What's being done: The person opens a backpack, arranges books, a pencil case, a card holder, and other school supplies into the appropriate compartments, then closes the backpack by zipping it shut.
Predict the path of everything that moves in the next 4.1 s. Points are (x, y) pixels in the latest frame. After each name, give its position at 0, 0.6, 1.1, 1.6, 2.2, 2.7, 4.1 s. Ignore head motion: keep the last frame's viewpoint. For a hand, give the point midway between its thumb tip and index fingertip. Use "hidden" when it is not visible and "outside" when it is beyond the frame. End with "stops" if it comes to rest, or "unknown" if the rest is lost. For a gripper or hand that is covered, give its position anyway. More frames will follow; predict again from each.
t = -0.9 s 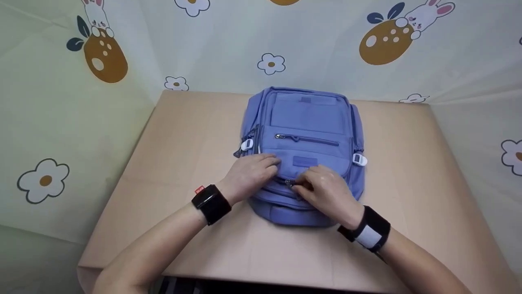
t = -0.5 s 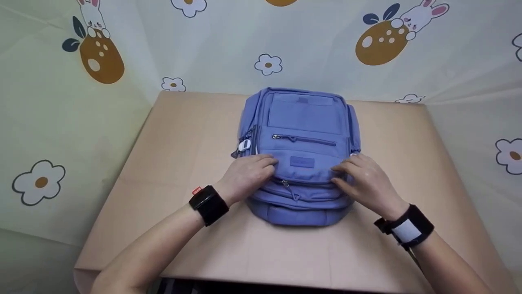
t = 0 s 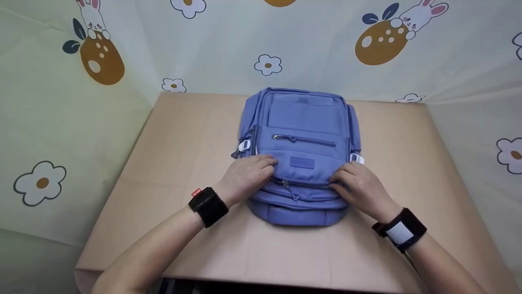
left hand: (267, 173) (284, 186) (273, 184) (275, 184) (252, 170) (257, 173) (248, 149)
right hand: (328, 186) (328, 186) (328, 185) (327, 186) (328, 186) (312, 184) (290, 183)

